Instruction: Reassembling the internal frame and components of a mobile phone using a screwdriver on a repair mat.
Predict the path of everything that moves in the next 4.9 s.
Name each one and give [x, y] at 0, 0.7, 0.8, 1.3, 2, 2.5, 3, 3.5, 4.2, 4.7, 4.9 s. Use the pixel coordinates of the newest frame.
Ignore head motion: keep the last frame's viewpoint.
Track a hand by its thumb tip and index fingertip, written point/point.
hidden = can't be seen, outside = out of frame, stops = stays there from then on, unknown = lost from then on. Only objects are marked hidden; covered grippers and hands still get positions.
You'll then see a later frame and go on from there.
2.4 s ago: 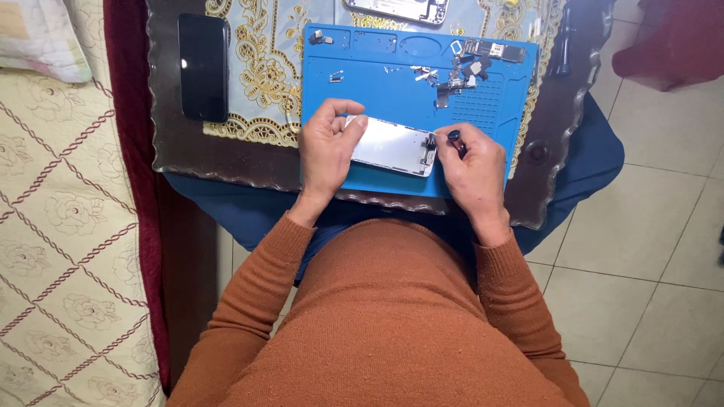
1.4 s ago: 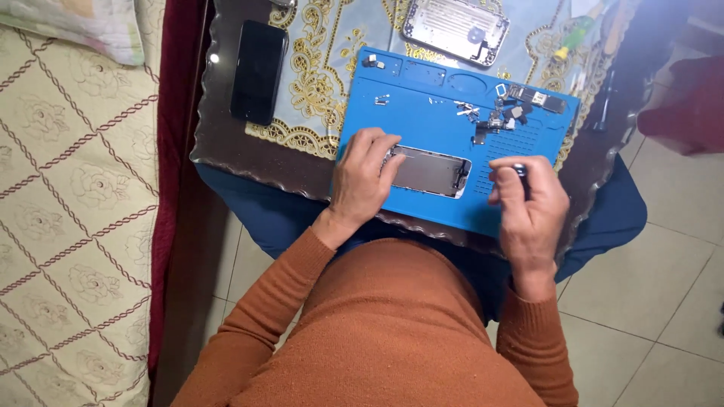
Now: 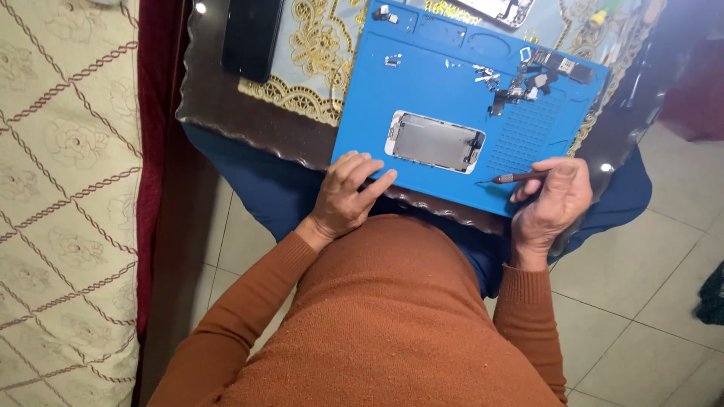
brown precision screwdriver: [520, 176] [523, 180] [524, 180] [522, 181] [523, 180] [521, 179] [524, 180] [523, 179] [516, 180] [525, 178] [520, 134]
left hand: [381, 186]/[396, 172] [388, 175]/[400, 167] [402, 171]/[412, 156] [481, 155]/[490, 115] [484, 138]/[490, 91] [444, 137]/[447, 112] [483, 121]/[485, 85] [468, 117]/[469, 77] [408, 137]/[404, 110] [403, 136]/[401, 111] [403, 133]/[399, 111]
right hand: [574, 164]/[537, 168] [567, 168]/[536, 172] [568, 167]/[534, 170] [565, 167]/[530, 173] [564, 167]/[528, 173] [564, 166]/[528, 172] [562, 166]/[528, 173] [559, 165]/[526, 172] [538, 159]/[524, 170] [565, 162]/[539, 171] [548, 130]/[534, 127]

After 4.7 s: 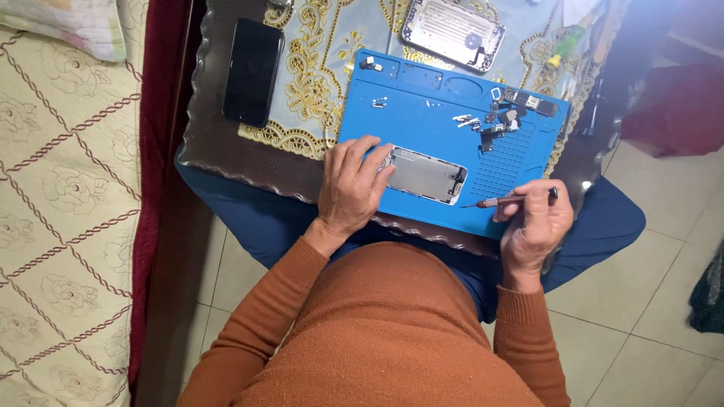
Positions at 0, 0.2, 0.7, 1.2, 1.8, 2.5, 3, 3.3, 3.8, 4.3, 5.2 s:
brown precision screwdriver: [507, 200] [499, 162] [444, 101] [430, 89] [428, 88] [453, 152] [457, 160] [456, 162] [455, 166] [463, 166] [464, 167]
left hand: [393, 167]/[389, 145] [393, 165]/[388, 145] [392, 165]/[387, 146] [391, 164]/[386, 147] [391, 164]/[386, 147] [392, 111]/[401, 114] [403, 118]/[413, 124] [409, 125]/[415, 127] [410, 127]/[414, 129] [404, 123]/[411, 132] [409, 130]/[415, 140]
right hand: [541, 184]/[519, 193] [522, 157]/[510, 155] [451, 111]/[447, 94] [433, 96]/[428, 80] [430, 94]/[424, 77] [458, 168]/[452, 151] [461, 175]/[457, 157] [459, 176]/[457, 158] [457, 180]/[453, 161] [472, 181]/[469, 163] [475, 179]/[470, 162]

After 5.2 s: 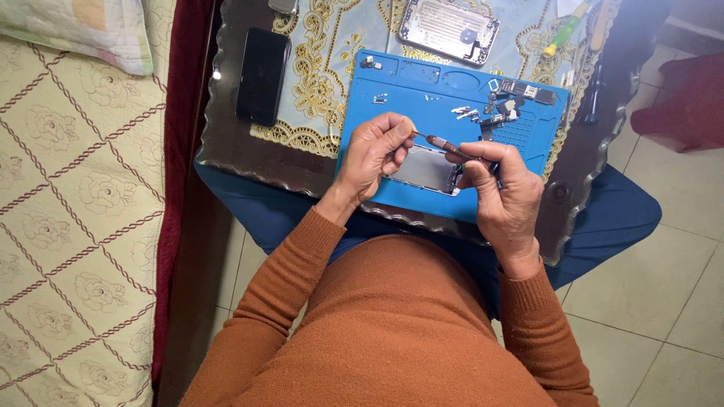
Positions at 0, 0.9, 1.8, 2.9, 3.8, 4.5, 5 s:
brown precision screwdriver: [456, 150] [461, 150] [468, 145] [491, 156] [432, 75] [429, 77] [434, 86]
left hand: [406, 122]/[413, 132] [411, 124]/[415, 131] [410, 123]/[422, 129] [394, 71]/[390, 65] [400, 121]/[404, 120] [400, 121]/[403, 120] [391, 112]/[396, 112]
right hand: [466, 161]/[462, 146] [474, 158]/[470, 146] [490, 147]/[480, 139] [506, 161]/[499, 156] [442, 78]/[436, 70] [437, 81]/[433, 72] [443, 92]/[437, 82]

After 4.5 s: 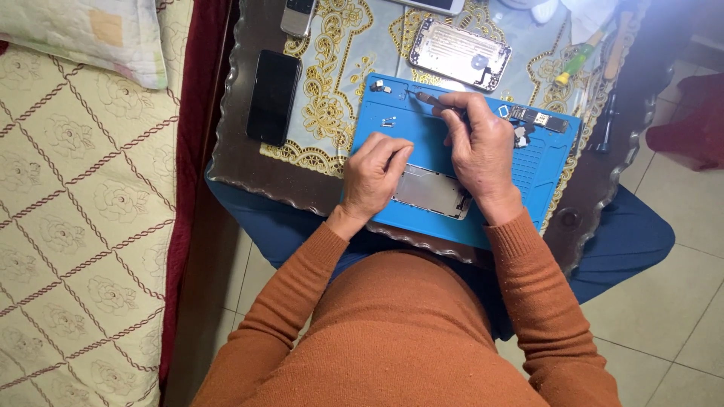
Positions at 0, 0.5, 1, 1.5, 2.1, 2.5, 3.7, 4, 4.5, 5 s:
brown precision screwdriver: [439, 105] [444, 116] [462, 164] [465, 173] [468, 175] [468, 177] [467, 176] [468, 175] [480, 169] [529, 180]
left hand: [409, 146]/[412, 145] [400, 138]/[405, 137] [405, 131]/[416, 133] [411, 139]/[421, 140] [415, 140]/[424, 141] [414, 140]/[424, 144] [416, 143]/[426, 147] [415, 144]/[425, 147] [417, 145]/[433, 149] [430, 206]/[437, 168]
right hand: [447, 109]/[443, 100] [452, 122]/[447, 112] [473, 175]/[466, 163] [474, 182]/[471, 169] [475, 186]/[473, 172] [478, 187]/[476, 173] [474, 185]/[471, 173] [477, 184]/[473, 172] [499, 173]/[492, 163] [550, 183]/[538, 175]

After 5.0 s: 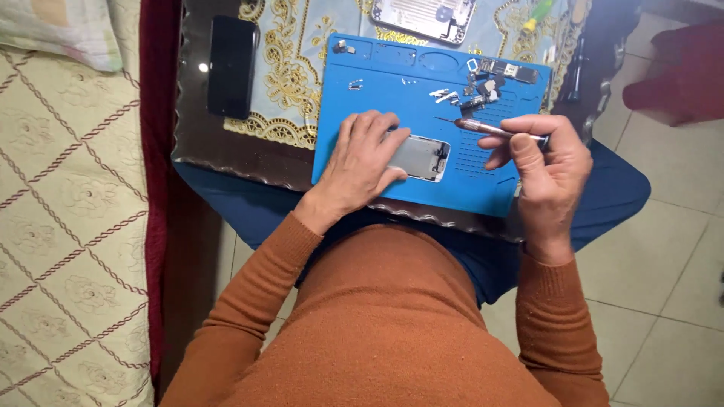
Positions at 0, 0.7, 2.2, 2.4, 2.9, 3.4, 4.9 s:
brown precision screwdriver: [496, 131] [490, 148] [465, 152] [453, 149] [456, 145] stops
left hand: [404, 174]/[407, 132] [406, 146]/[402, 142] [404, 144]/[401, 146] [405, 144]/[401, 145] [405, 144]/[401, 146] [404, 146]/[401, 147] [429, 158]/[411, 141]
right hand: [516, 131]/[505, 125] [505, 143]/[500, 142] [466, 150]/[472, 151] [450, 146]/[464, 147] [448, 144]/[473, 129] [456, 133]/[502, 137] [453, 138]/[483, 143]

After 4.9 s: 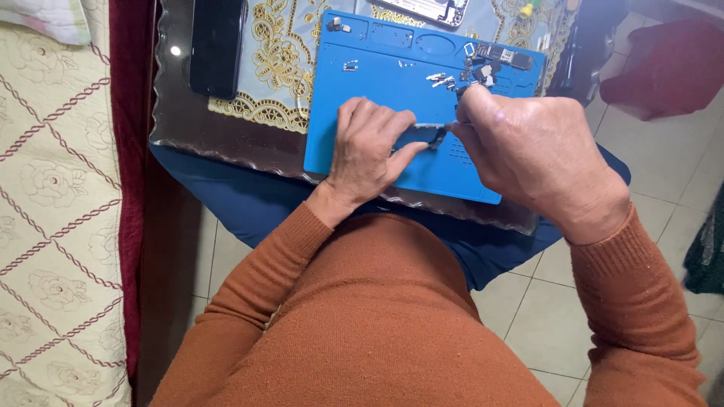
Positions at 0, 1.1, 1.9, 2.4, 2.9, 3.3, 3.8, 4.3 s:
brown precision screwdriver: [457, 124] [479, 126] [494, 135] [480, 138] [478, 138] [478, 137] [460, 115] [458, 114]
left hand: [429, 142]/[411, 124] [417, 123]/[398, 117] [435, 127]/[407, 130] stops
right hand: [456, 121]/[486, 126] [482, 125]/[477, 125] [499, 136]/[501, 132] [483, 139]/[484, 138] [479, 138]/[482, 136] [478, 138]/[482, 138] [457, 114]/[478, 112] [458, 109]/[460, 103]

